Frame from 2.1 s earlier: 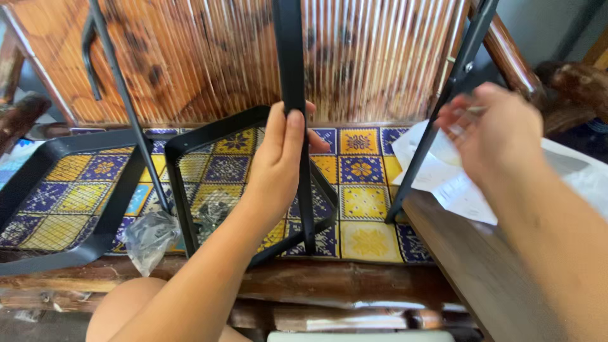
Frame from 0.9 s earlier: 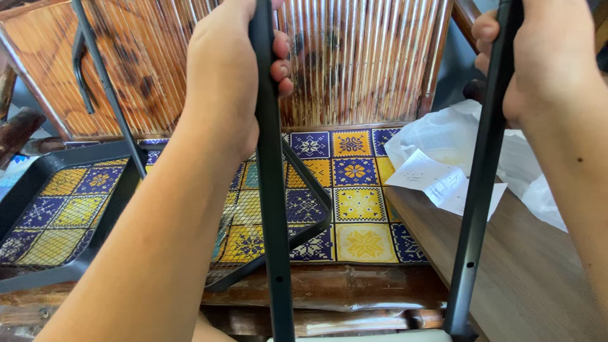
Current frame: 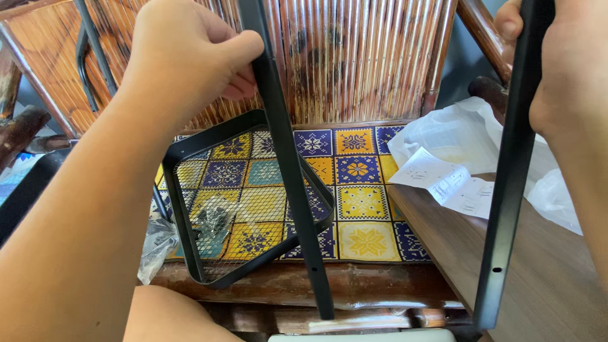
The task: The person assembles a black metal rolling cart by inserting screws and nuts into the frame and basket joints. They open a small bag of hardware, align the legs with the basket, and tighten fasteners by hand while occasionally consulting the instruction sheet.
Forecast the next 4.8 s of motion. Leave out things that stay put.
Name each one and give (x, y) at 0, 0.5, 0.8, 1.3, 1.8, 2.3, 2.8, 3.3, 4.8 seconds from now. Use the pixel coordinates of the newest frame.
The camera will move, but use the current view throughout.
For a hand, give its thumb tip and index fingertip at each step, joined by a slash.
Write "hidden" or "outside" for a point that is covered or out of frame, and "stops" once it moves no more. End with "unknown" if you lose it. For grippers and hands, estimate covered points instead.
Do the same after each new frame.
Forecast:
black metal two-legged cart frame: (274, 105) (271, 106) (259, 106) (250, 76) (268, 75) (271, 75) (283, 69) (280, 67) (281, 99)
small silver screw: hidden hidden hidden hidden (348, 114) (297, 91) (294, 78) hidden hidden
left hand: (251, 41)/(251, 58) (244, 37)/(252, 56) (223, 25)/(277, 45) (243, 88)/(273, 104) (259, 91)/(289, 106) (267, 91)/(294, 109) (284, 87)/(300, 83) (280, 90)/(299, 100) (285, 120)/(301, 121)
right hand: outside/(516, 39) outside/(516, 39) outside/(498, 19) (458, 62)/(465, 49) (330, 131)/(318, 124) (312, 88)/(297, 73) (299, 84)/(308, 82) (299, 75)/(312, 75) (400, 19)/(376, 32)

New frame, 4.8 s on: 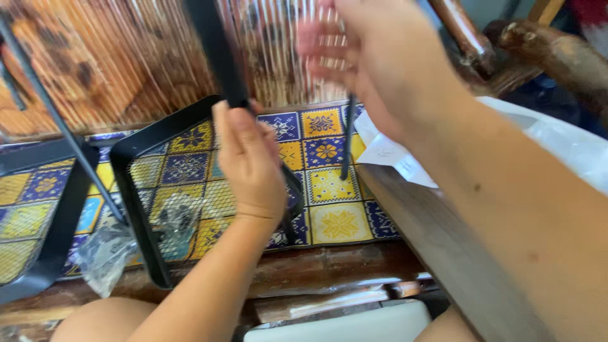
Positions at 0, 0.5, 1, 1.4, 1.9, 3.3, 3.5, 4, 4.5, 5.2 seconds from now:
black metal two-legged cart frame: (234, 87) (273, 74) (268, 104) (270, 96) (255, 99) (261, 106) (261, 100) (260, 103) (258, 101) (261, 108)
small silver screw: hidden hidden (294, 58) (280, 110) hidden (271, 113) (270, 113) (268, 116) (270, 114) (269, 104)
left hand: (239, 110)/(260, 109) (275, 98)/(267, 75) outside outside outside outside/(237, 3) outside/(240, 8) outside/(243, 11) outside/(244, 6) (257, 91)/(263, 110)
right hand: outside/(325, 7) outside (300, 72)/(299, 84) (285, 115)/(281, 116) (283, 132)/(281, 134) (280, 127)/(282, 117) (278, 114)/(279, 123) (265, 121)/(275, 121) (263, 111)/(268, 126) (270, 108)/(273, 133)

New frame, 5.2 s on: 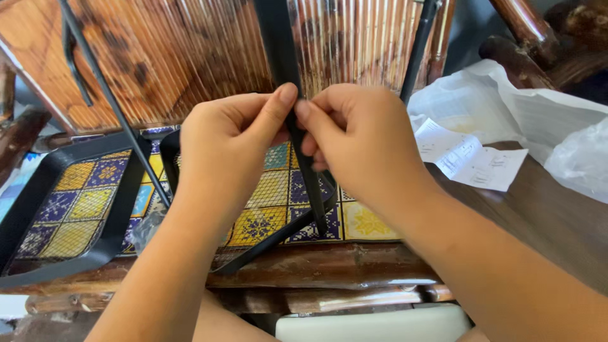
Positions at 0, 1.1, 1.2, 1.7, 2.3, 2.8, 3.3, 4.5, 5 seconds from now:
black metal two-legged cart frame: (293, 109) (285, 86) (286, 84) (284, 83) (284, 83) (285, 83) (287, 82) stops
left hand: (289, 93)/(293, 111) (281, 95)/(282, 95) (282, 99)/(282, 98) (283, 100)/(278, 96) (282, 98)/(275, 93) (283, 100)/(275, 91) (284, 102)/(278, 92) (285, 100)/(278, 88) (288, 101)/(280, 87)
right hand: (302, 110)/(304, 134) (300, 102)/(309, 111) (297, 115)/(304, 111) (298, 109)/(302, 113) (307, 109)/(321, 132) (311, 99)/(321, 124) (293, 103)/(305, 103) (305, 106)/(310, 103) (307, 105)/(316, 114)

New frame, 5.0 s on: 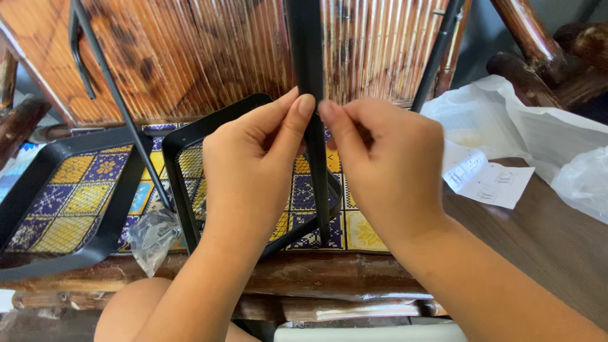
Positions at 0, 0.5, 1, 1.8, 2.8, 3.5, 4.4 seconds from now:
small silver screw: (320, 107) (320, 111) (323, 114) (321, 111) hidden hidden (292, 96)
left hand: (307, 105)/(298, 90) (306, 101)/(299, 83) (308, 105)/(299, 84) (308, 105)/(298, 80) (305, 106)/(296, 84) (305, 101)/(296, 84) (266, 100)/(290, 100)
right hand: (326, 110)/(333, 120) (319, 109)/(334, 99) (333, 112)/(339, 121) (322, 118)/(332, 112) (319, 109)/(331, 112) (323, 115)/(332, 112) (308, 98)/(305, 79)

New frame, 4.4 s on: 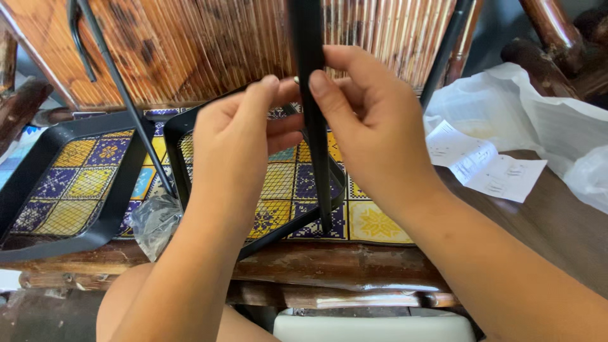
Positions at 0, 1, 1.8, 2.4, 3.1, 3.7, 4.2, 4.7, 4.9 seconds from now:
black metal two-legged cart frame: (310, 68) (333, 100) (338, 85) (331, 92) (331, 94) (321, 88) (325, 97) (367, 96) (334, 87)
black mesh basket tray: (271, 181) (248, 181) (273, 65) (265, 40) (257, 38) (265, 28) (286, 22) (272, 43) (241, 18)
small silver screw: (296, 80) (316, 106) (322, 101) (317, 104) (342, 110) hidden hidden hidden hidden
left hand: (270, 84)/(294, 85) (193, 216)/(201, 222) (230, 79)/(247, 82) (231, 46)/(242, 60) (233, 49)/(243, 60) (236, 43)/(244, 57) (245, 40)/(251, 49) (241, 57)/(252, 76) (234, 51)/(253, 68)
right hand: (313, 81)/(310, 62) (346, 113)/(331, 100) (351, 108)/(337, 104) (347, 111)/(338, 109) (337, 119)/(342, 108) (332, 116)/(469, 31) (342, 139)/(474, 14) unknown

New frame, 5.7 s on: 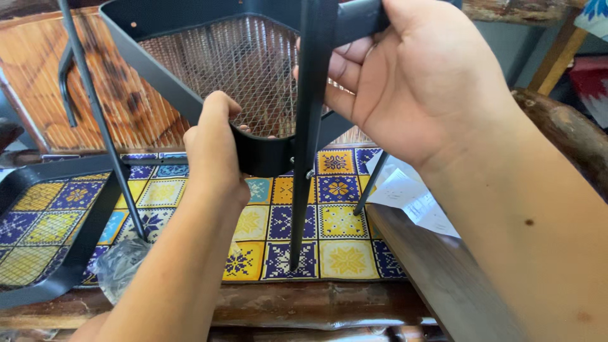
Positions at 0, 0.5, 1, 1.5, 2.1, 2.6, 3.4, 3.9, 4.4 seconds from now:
black metal two-legged cart frame: (305, 147) (304, 144) (298, 145) (297, 147) (296, 148) (300, 150) (283, 131) (255, 99) (254, 101)
black mesh basket tray: (242, 84) (246, 79) (249, 79) (256, 81) (257, 83) (260, 84) (263, 81) (349, 87) (349, 75)
left hand: (231, 100)/(240, 114) (233, 99)/(238, 112) (229, 100)/(236, 110) (222, 100)/(225, 109) (227, 103)/(230, 114) (228, 100)/(233, 111) (230, 94)/(241, 100) (242, 66)/(265, 82) (235, 63)/(261, 76)
right hand: outside/(360, 25) outside/(330, 7) outside/(356, 38) unknown

